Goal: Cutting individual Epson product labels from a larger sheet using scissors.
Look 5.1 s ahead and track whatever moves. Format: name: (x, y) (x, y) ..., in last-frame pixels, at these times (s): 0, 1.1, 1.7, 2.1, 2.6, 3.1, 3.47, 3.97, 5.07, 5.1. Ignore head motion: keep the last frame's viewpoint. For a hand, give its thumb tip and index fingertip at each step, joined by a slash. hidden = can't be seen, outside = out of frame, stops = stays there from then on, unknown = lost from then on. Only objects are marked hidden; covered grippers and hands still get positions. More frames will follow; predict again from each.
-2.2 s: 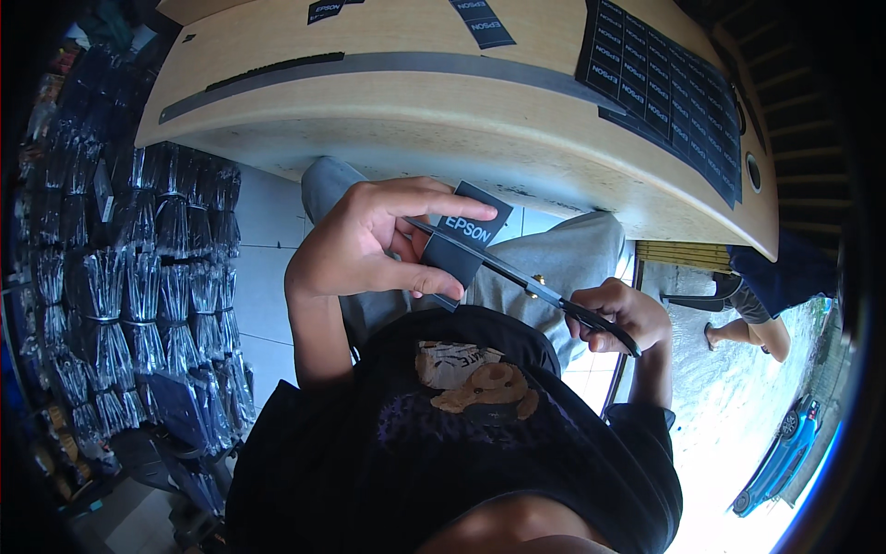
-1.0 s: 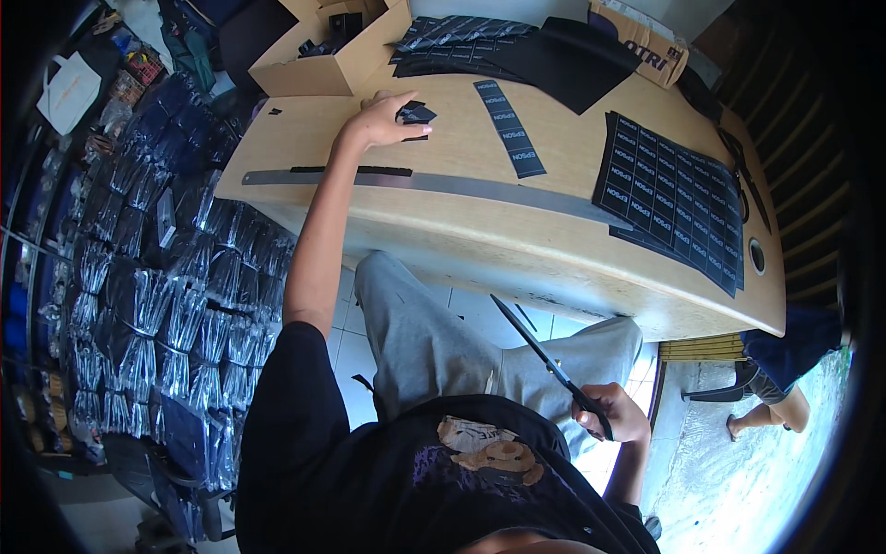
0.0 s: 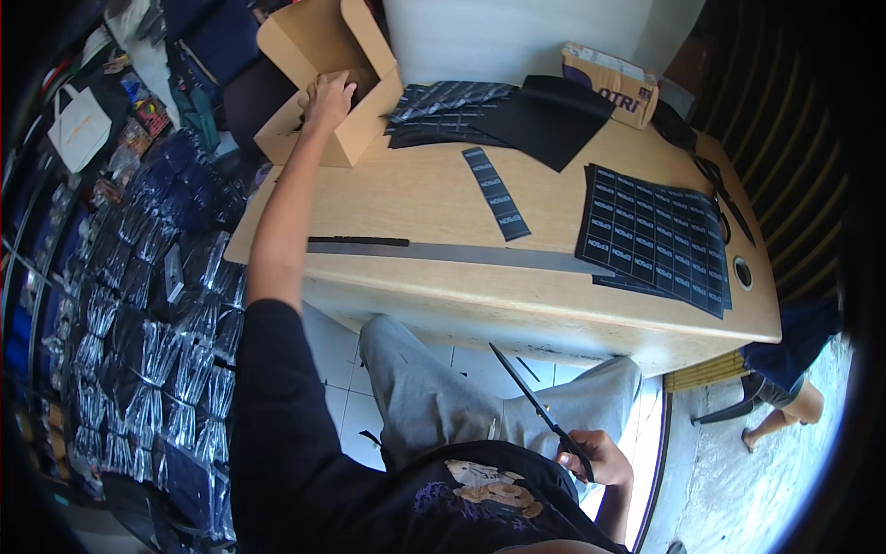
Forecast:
large black scissors: (545, 415) (575, 348) (580, 340) (612, 289) (590, 282) (598, 351) (587, 411) (571, 419) (559, 420) (559, 420)
strip of black Epson labels: (496, 194) (499, 278) (505, 298) (541, 340) (530, 350) (519, 343) (499, 329) (504, 379) (503, 387) (504, 387)
left hand: (363, 93)/(354, 82) (504, 328)/(499, 287) (505, 291)/(513, 272) (534, 380)/(549, 349) (528, 371)/(537, 337) (525, 366)/(530, 324) (497, 367)/(504, 311) (495, 418)/(522, 356) (489, 428)/(520, 369) (489, 428)/(520, 369)
right hand: (560, 458)/(564, 463) (546, 420)/(557, 395) (542, 406)/(549, 382) (560, 347)/(568, 338) (550, 362)/(563, 343) (584, 434)/(584, 387) (618, 480)/(601, 433) (626, 480)/(595, 450) (614, 474)/(591, 453) (614, 474)/(592, 454)

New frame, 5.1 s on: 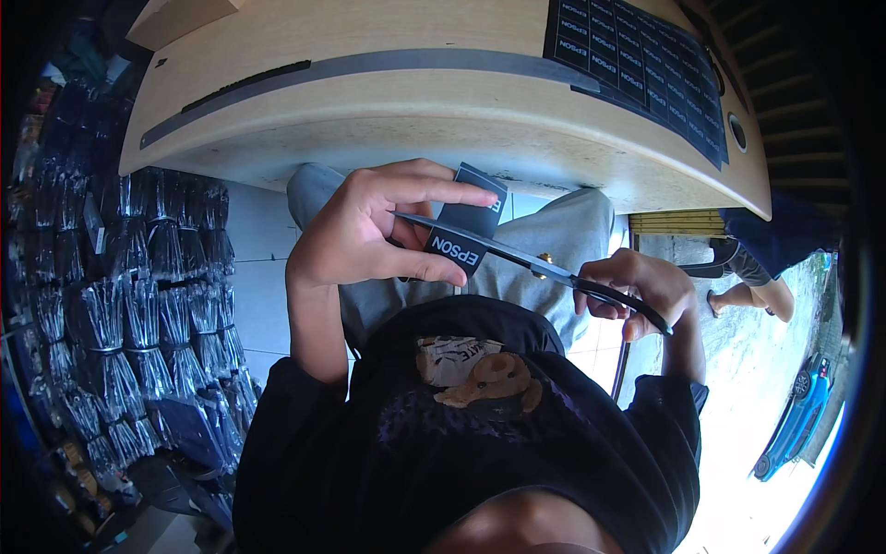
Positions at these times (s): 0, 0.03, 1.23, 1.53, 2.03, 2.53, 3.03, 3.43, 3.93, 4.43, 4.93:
large black scissors: (543, 267) (543, 267) (534, 265) (548, 242) (574, 220) (595, 121) (581, 63) (566, 79) (562, 231) (549, 248) (542, 249)
strip of black Epson labels: (465, 227) (466, 227) (462, 219) (424, 229) (401, 53) (465, 115) (505, 170) (467, 151) (401, 145) (434, 210) (448, 224)
single black Epson label: hidden hidden hidden (446, 149) outside outside stops
left hand: (455, 288)/(487, 200) (455, 288)/(487, 199) (453, 281)/(481, 190) (437, 233)/(456, 145) (400, 9)/outside (479, 114)/(433, 13) (523, 182)/(480, 85) (492, 179)/(483, 122) (430, 182)/(420, 93) (448, 252)/(470, 161) (458, 269)/(484, 177)
right hand: (625, 346)/(586, 310) (624, 346)/(587, 311) (602, 334)/(590, 315) (584, 317)/(591, 291) (589, 304)/(606, 282) (539, 254)/(559, 191) (518, 183)/(538, 141) (529, 213)/(541, 169) (617, 342)/(577, 270) (635, 336)/(596, 304) (629, 337)/(588, 302)

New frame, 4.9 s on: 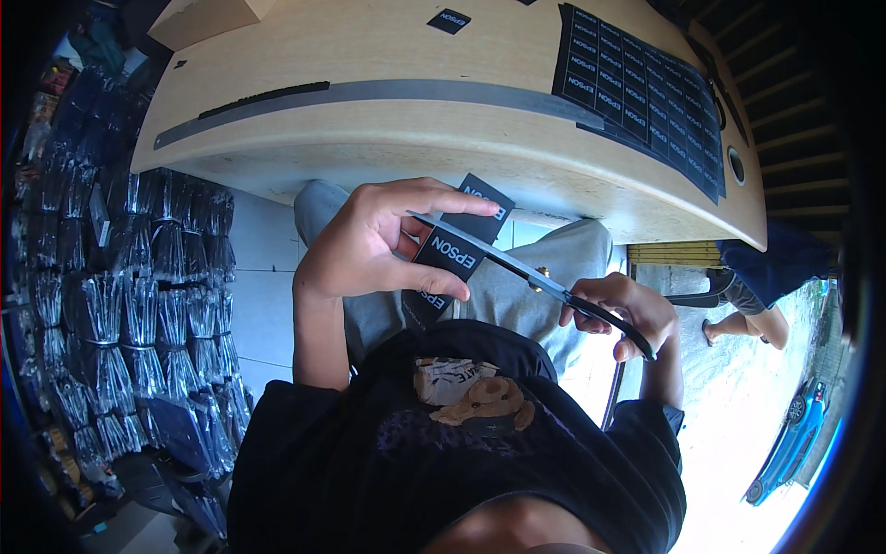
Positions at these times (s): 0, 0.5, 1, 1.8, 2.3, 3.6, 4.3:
strip of black Epson labels: (453, 253) (451, 256) (453, 259) (454, 258) (451, 257) (445, 266) (443, 269)
right hand: (619, 365)/(582, 331) (623, 365)/(575, 330) (622, 368)/(571, 331) (621, 366)/(573, 331) (610, 361)/(571, 332) (600, 357)/(565, 335) (600, 357)/(570, 336)

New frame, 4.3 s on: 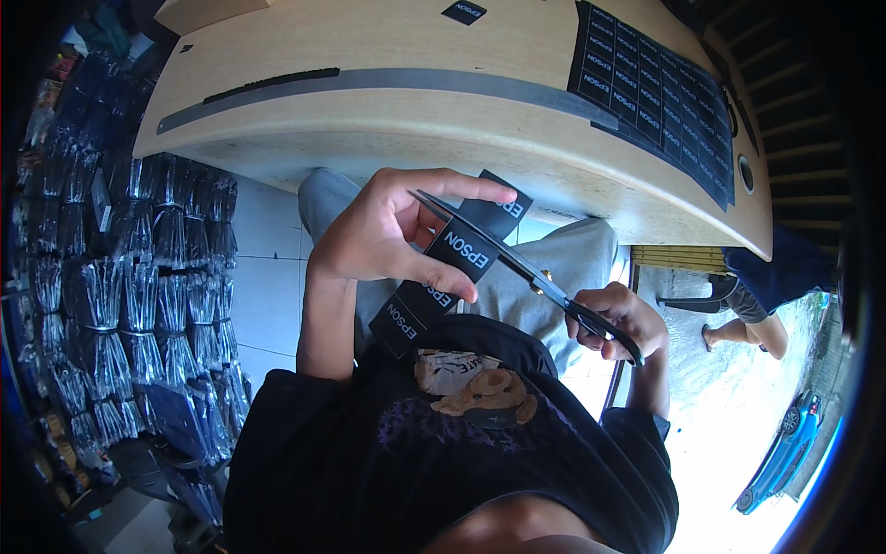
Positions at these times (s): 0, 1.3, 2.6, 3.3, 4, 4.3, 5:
large black scissors: (541, 283) (595, 218) (627, 104) (616, 122) (570, 281) (557, 285) (548, 282)
strip of black Epson labels: (453, 263) (380, 59) (513, 149) (496, 174) (459, 223) (461, 248) (465, 257)
single black Epson label: hidden (377, 2) outside stops
left hand: (466, 305)/(504, 198) (397, 35)/outside (546, 186)/(514, 87) (512, 185)/(507, 118) (461, 254)/(484, 168) (462, 285)/(496, 197) (467, 294)/(501, 203)
right hand: (606, 359)/(575, 337) (612, 330)/(573, 293) (514, 202)/(558, 174) (575, 267)/(570, 218) (634, 386)/(585, 332) stops

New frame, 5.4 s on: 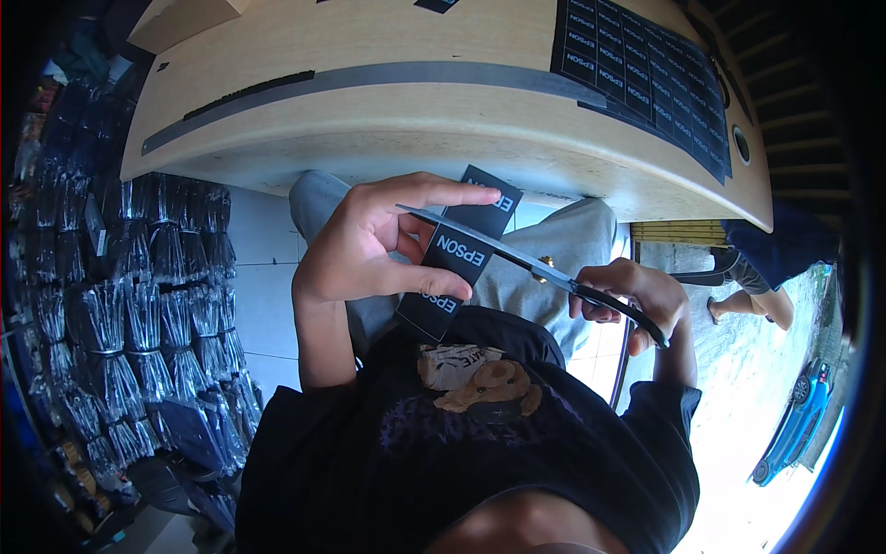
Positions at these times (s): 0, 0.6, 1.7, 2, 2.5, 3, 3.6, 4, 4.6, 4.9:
large black scissors: (543, 270) (540, 271) (541, 276) (542, 275) (547, 275) (548, 278) (567, 275) (605, 191) (620, 101) (606, 105)
strip of black Epson labels: (457, 255) (456, 255) (459, 256) (460, 254) (445, 277) (441, 275) (351, 30) (425, 96) (516, 169) (498, 175)
single black Epson label: hidden hidden hidden hidden (487, 198) (479, 195) (388, 58) (349, 11) stops
left hand: (463, 290)/(493, 195) (461, 294)/(489, 197) (463, 294)/(492, 197) (463, 292)/(491, 193) (458, 291)/(486, 192) (457, 280)/(481, 181) (358, 12)/outside (444, 74)/outside (521, 224)/(469, 111) (503, 207)/(507, 163)
right hand: (633, 362)/(578, 316) (625, 360)/(581, 317) (609, 348)/(585, 324) (607, 348)/(587, 323) (606, 349)/(593, 325) (601, 350)/(597, 327) (600, 352)/(591, 329) (585, 307)/(561, 247) (524, 193)/(550, 170) (533, 217)/(546, 181)

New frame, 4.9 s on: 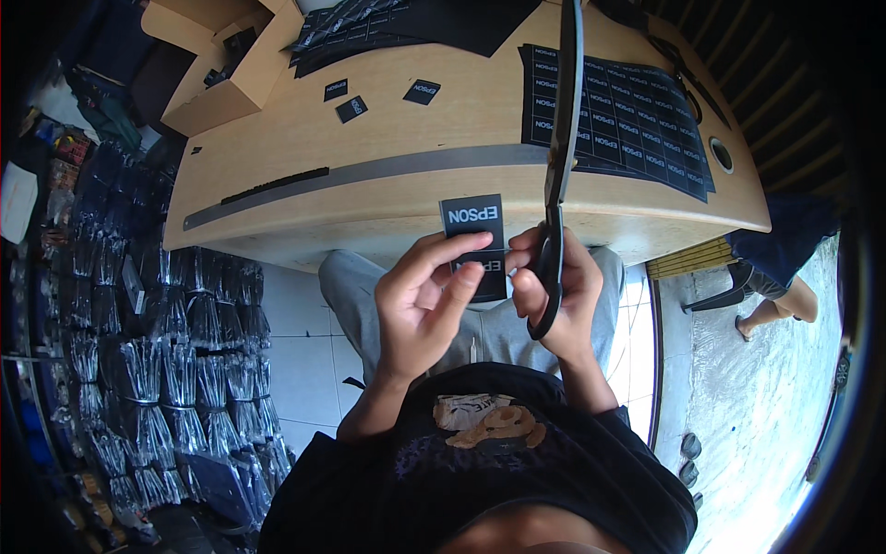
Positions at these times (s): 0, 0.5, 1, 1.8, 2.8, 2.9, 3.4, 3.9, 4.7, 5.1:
large black scissors: (559, 166) (551, 257) (553, 328) (545, 333) (536, 333) stops
strip of black Epson labels: (475, 247) (432, 251) (440, 290) (448, 312) (456, 317) stops
left hand: (480, 272)/(479, 236) (449, 267)/(431, 209) (448, 320)/(450, 251) (453, 345)/(461, 271) (459, 351)/(469, 278) stops
right hand: (507, 277)/(521, 244) (572, 363)/(555, 309) (619, 406)/(586, 367) (630, 396)/(587, 368) (626, 399)/(578, 366) (625, 398)/(577, 366) (617, 395)/(578, 367) (617, 391)/(582, 368) (607, 389)/(584, 370) (606, 392)/(585, 367)

